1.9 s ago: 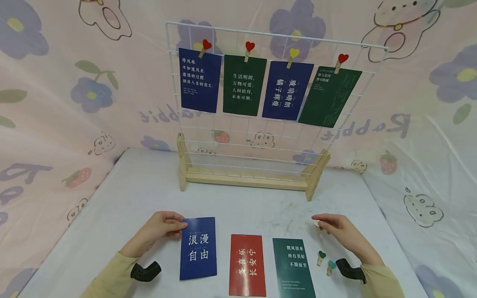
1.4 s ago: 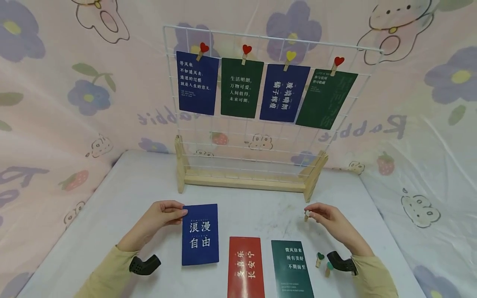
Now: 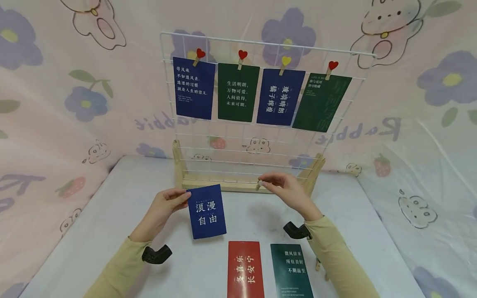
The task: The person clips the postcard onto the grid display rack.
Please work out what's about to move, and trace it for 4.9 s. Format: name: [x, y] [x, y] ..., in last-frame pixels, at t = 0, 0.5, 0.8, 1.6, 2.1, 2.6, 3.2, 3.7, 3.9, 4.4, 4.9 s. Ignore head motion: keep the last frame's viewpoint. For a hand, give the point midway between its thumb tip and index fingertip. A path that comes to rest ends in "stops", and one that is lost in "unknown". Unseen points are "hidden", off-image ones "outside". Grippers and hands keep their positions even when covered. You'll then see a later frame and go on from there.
blue postcard with large white characters: [206, 212] [207, 204] [206, 201] [211, 180] [212, 165] [213, 157] [213, 156] stops
wooden clip with pale heart: [259, 185] [250, 177] [245, 172] [233, 158] [229, 145] [224, 138] [219, 136] [216, 136] stops
left hand: [191, 196] [192, 188] [191, 183] [197, 163] [198, 147] [200, 139] [200, 139] stops
right hand: [263, 183] [254, 175] [250, 169] [239, 155] [236, 141] [232, 134] [226, 132] [222, 132] [221, 132] stops

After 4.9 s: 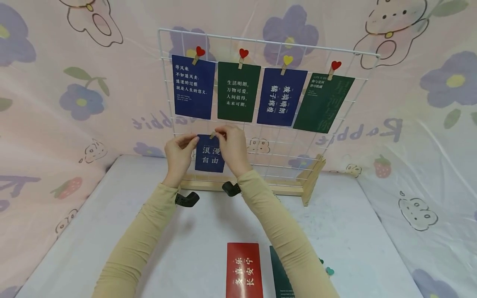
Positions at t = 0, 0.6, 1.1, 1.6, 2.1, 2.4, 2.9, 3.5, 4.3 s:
left hand: [199, 136] [199, 139] [195, 144] [201, 156] [211, 174] [217, 188] [222, 204] [225, 216] [228, 230]
right hand: [217, 130] [220, 130] [231, 138] [240, 147] [255, 159] [263, 170] [278, 181] [294, 197] [317, 226]

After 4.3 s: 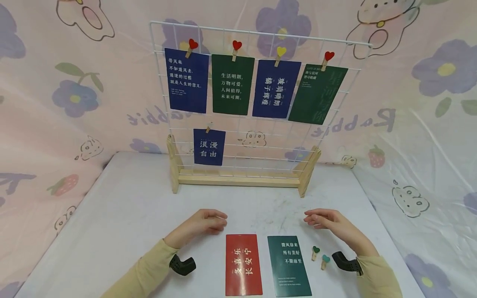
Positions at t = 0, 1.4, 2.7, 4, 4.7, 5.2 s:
red postcard: [244, 264] [244, 264] [241, 260] [238, 237] [236, 217] [239, 204]
wooden clip with dark green heart: [315, 252] [315, 252] [314, 252] [308, 223] [294, 192] [279, 179]
left hand: [226, 222] [230, 239] [228, 236] [224, 214] [221, 195] [225, 186]
right hand: [312, 216] [315, 246] [317, 251] [314, 219] [297, 185] [282, 176]

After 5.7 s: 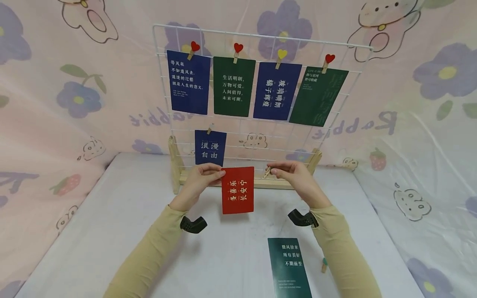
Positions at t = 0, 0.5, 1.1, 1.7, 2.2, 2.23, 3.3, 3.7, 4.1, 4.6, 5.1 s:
red postcard: [238, 190] [240, 178] [244, 163] [245, 155] [246, 153] stops
wooden clip with dark green heart: [268, 172] [259, 160] [258, 143] [255, 134] [253, 133] [253, 133] [249, 134] stops
left hand: [225, 173] [228, 162] [233, 146] [235, 138] [236, 136] [236, 136] [236, 135] [236, 136] [235, 137] [232, 139] [230, 147]
right hand: [273, 168] [265, 158] [264, 139] [261, 129] [259, 129] [259, 128] [253, 129] [254, 129] [258, 129] [262, 134] [269, 142]

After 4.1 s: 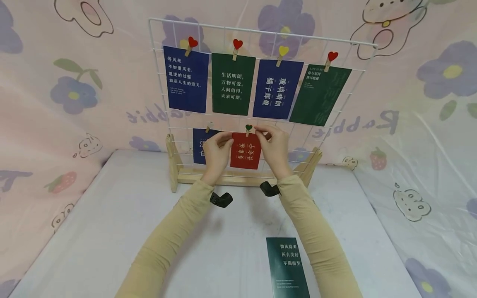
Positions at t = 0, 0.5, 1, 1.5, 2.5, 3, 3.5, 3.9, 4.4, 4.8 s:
left hand: [234, 136] [231, 138] [229, 146] [230, 164] [249, 202] [256, 216] [262, 229] [268, 236] [270, 241] [271, 242]
right hand: [257, 128] [262, 133] [269, 141] [280, 163] [306, 202] [315, 212] [328, 224] [331, 236] [327, 247] [325, 250]

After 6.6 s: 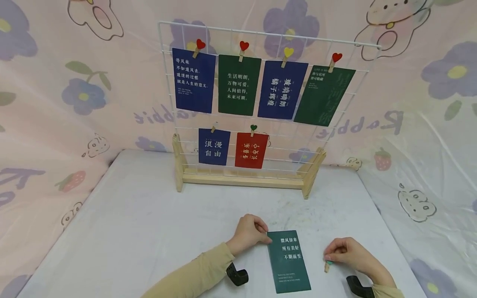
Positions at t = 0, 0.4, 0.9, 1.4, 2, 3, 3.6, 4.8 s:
dark teal-green postcard: [288, 261] [284, 253] [279, 247] [278, 240] [269, 229] [268, 209] [268, 199] [274, 179]
wooden clip with turquoise heart: [327, 266] [326, 265] [325, 264] [316, 249] [310, 232] [299, 199] [297, 188] [292, 169]
left hand: [272, 239] [267, 232] [265, 226] [264, 219] [256, 208] [257, 189] [258, 181] [266, 162]

